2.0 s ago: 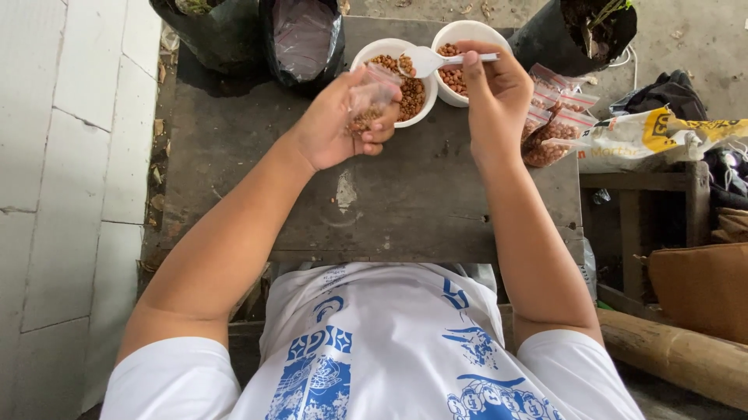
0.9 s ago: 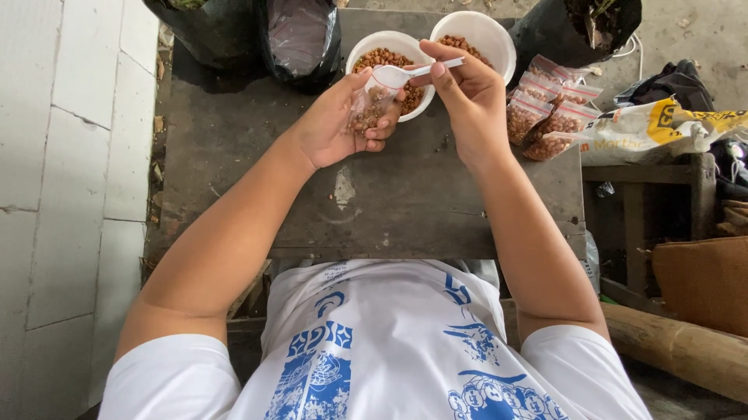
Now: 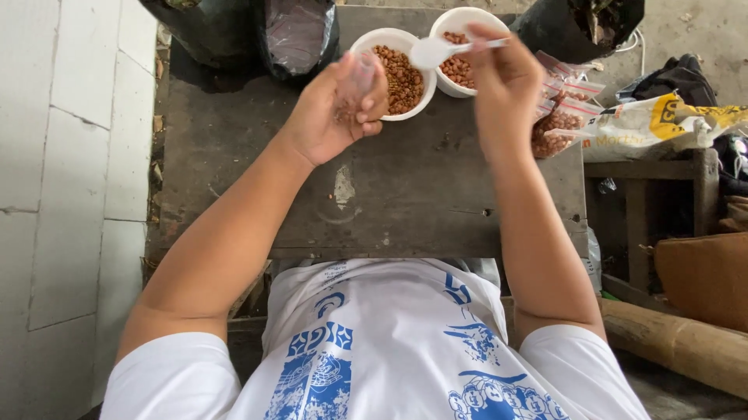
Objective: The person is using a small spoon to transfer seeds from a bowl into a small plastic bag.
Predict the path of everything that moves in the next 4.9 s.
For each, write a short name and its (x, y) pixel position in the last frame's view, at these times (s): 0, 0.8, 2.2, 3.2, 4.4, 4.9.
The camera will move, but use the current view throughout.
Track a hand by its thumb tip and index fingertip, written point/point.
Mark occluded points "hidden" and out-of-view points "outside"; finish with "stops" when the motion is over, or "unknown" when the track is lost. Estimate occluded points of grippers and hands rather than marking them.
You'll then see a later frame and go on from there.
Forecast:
white plastic spoon: (453, 49) (426, 69) (420, 76) (412, 87) (434, 62) (434, 61)
small clear zip bag: (354, 90) (351, 83) (370, 107) (353, 81) (357, 83) (371, 105)
left hand: (351, 56)/(375, 79) (344, 46)/(384, 68) (377, 72)/(407, 109) (349, 48)/(382, 78) (353, 51)/(387, 80) (375, 71)/(403, 107)
right hand: (473, 43)/(465, 30) (436, 60)/(429, 57) (443, 62)/(430, 62) (410, 87)/(405, 90) (451, 50)/(442, 54) (461, 48)/(449, 51)

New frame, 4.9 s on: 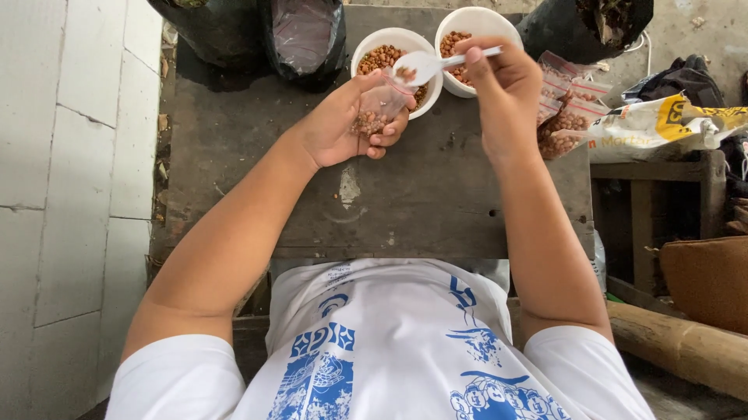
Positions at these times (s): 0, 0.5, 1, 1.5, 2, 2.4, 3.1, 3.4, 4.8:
white plastic spoon: (443, 63) (417, 78) (445, 55) (430, 69) (452, 51) (417, 80) (421, 71) (447, 53) (425, 69)
small clear zip bag: (379, 106) (377, 105) (363, 84) (362, 83) (375, 100) (373, 107) (369, 102) (357, 81) (371, 104)
left hand: (384, 73)/(411, 108) (383, 73)/(411, 107) (359, 54)/(391, 83) (359, 53)/(391, 81) (378, 69)/(403, 105) (379, 70)/(409, 109) (372, 67)/(402, 102) (345, 41)/(386, 84) (377, 68)/(404, 105)
right hand: (471, 50)/(458, 53) (439, 70)/(425, 51) (460, 55)/(451, 47) (444, 64)/(435, 60) (478, 44)/(466, 45) (440, 66)/(426, 67) (446, 70)/(432, 53) (470, 48)/(457, 45) (450, 60)/(436, 58)

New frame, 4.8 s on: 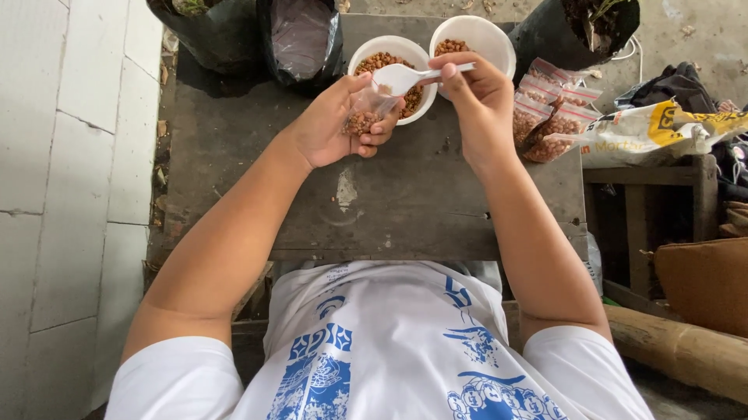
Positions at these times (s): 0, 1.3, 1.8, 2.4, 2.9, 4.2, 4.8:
white plastic spoon: (421, 76) (421, 93) (420, 85) (433, 75) (441, 66) (408, 95) (436, 73)
small clear zip bag: (369, 110) (351, 84) (349, 84) (354, 87) (372, 108) (351, 81) (356, 87)
left hand: (374, 75)/(401, 111) (348, 55)/(377, 80) (343, 53)/(376, 77) (350, 56)/(382, 83) (376, 80)/(401, 114) (340, 51)/(381, 77) (350, 57)/(386, 88)
right hand: (445, 67)/(432, 65) (414, 88)/(410, 91) (426, 73)/(420, 77) (444, 66)/(437, 66) (467, 55)/(455, 55) (411, 91)/(402, 91) (450, 62)/(443, 63)

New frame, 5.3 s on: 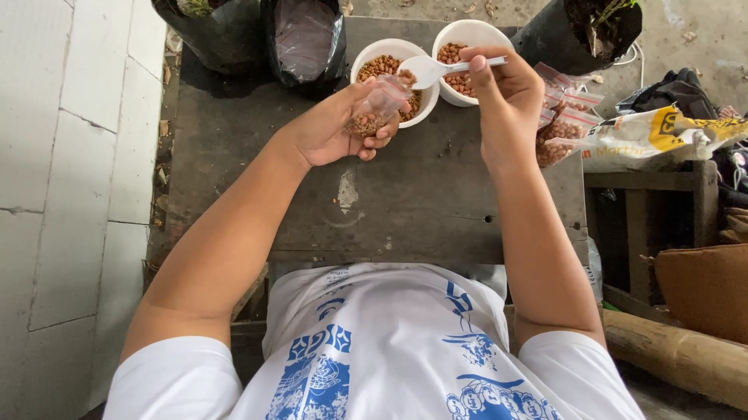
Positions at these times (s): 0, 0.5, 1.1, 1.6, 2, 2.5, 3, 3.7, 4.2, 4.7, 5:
white plastic spoon: (446, 69) (413, 89) (406, 102) (434, 74) (452, 65) (416, 82) (442, 70) (434, 80) (441, 69) (417, 83) (442, 71)
small clear zip bag: (376, 106) (372, 111) (359, 88) (364, 95) (373, 102) (376, 109) (362, 93) (362, 93) (371, 104) stops
left hand: (377, 79)/(408, 112) (377, 82)/(405, 112) (355, 58)/(388, 89) (359, 64)/(394, 97) (373, 75)/(403, 106) (377, 78)/(409, 111) (359, 65)/(390, 95) (358, 64)/(391, 94) (372, 75)/(400, 109) (375, 80)/(408, 112) (373, 80)/(402, 110)
right hand: (474, 59)/(462, 58) (435, 84)/(422, 67) (413, 100)/(406, 99) (451, 65)/(443, 66) (480, 61)/(464, 59) (440, 82)/(425, 65) (462, 71)/(446, 65) (447, 69)/(439, 69) (465, 59)/(451, 60) (439, 78)/(425, 71) (469, 65)/(452, 64)

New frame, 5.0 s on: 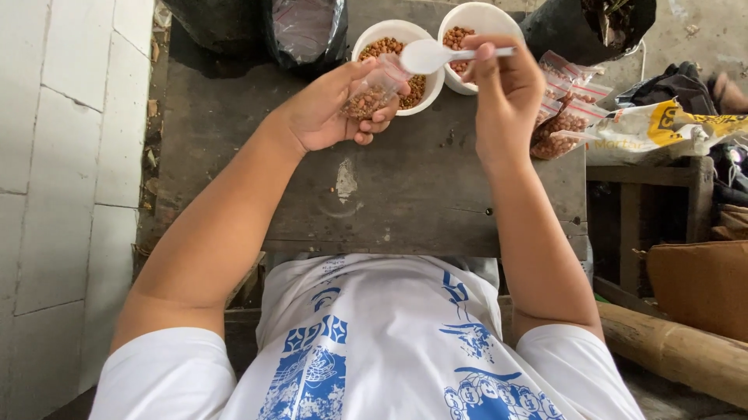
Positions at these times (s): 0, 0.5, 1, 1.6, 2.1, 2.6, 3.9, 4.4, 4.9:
white plastic spoon: (452, 55) (426, 83) (430, 80) (447, 67) (446, 65) (420, 74) (452, 56) (428, 73) (433, 68)
left hand: (378, 62)/(407, 96) (378, 63)/(406, 98) (369, 49)/(400, 89) (367, 49)/(402, 88) (386, 71)/(411, 110) (383, 67)/(413, 100) (375, 66)/(408, 98) (382, 71)/(412, 110) (377, 70)/(406, 102)
right hand: (482, 49)/(463, 48) (433, 83)/(432, 88) (435, 68)/(429, 76) (465, 52)/(455, 57) (476, 50)/(459, 55) (446, 70)/(429, 54) (475, 45)/(462, 47) (457, 64)/(441, 63) (463, 64)/(446, 53)

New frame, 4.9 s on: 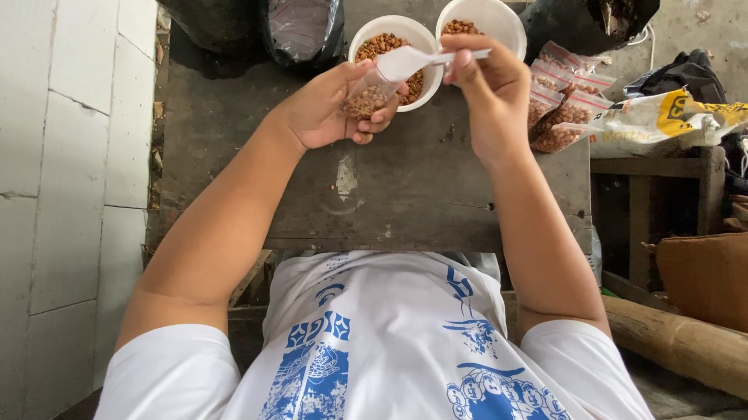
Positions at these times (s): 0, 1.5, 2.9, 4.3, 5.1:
white plastic spoon: (430, 60) (450, 48) (409, 70) (449, 37) (425, 46)
small clear zip bag: (370, 92) (370, 88) (369, 121) (374, 90) (378, 91)
left hand: (374, 63)/(404, 96) (372, 64)/(401, 95) (362, 93)/(401, 129) (375, 65)/(402, 101) (379, 58)/(415, 94)
right hand: (460, 55)/(443, 44) (481, 36)/(465, 39) (430, 85)/(407, 81) (476, 24)/(463, 30) (448, 45)/(430, 51)

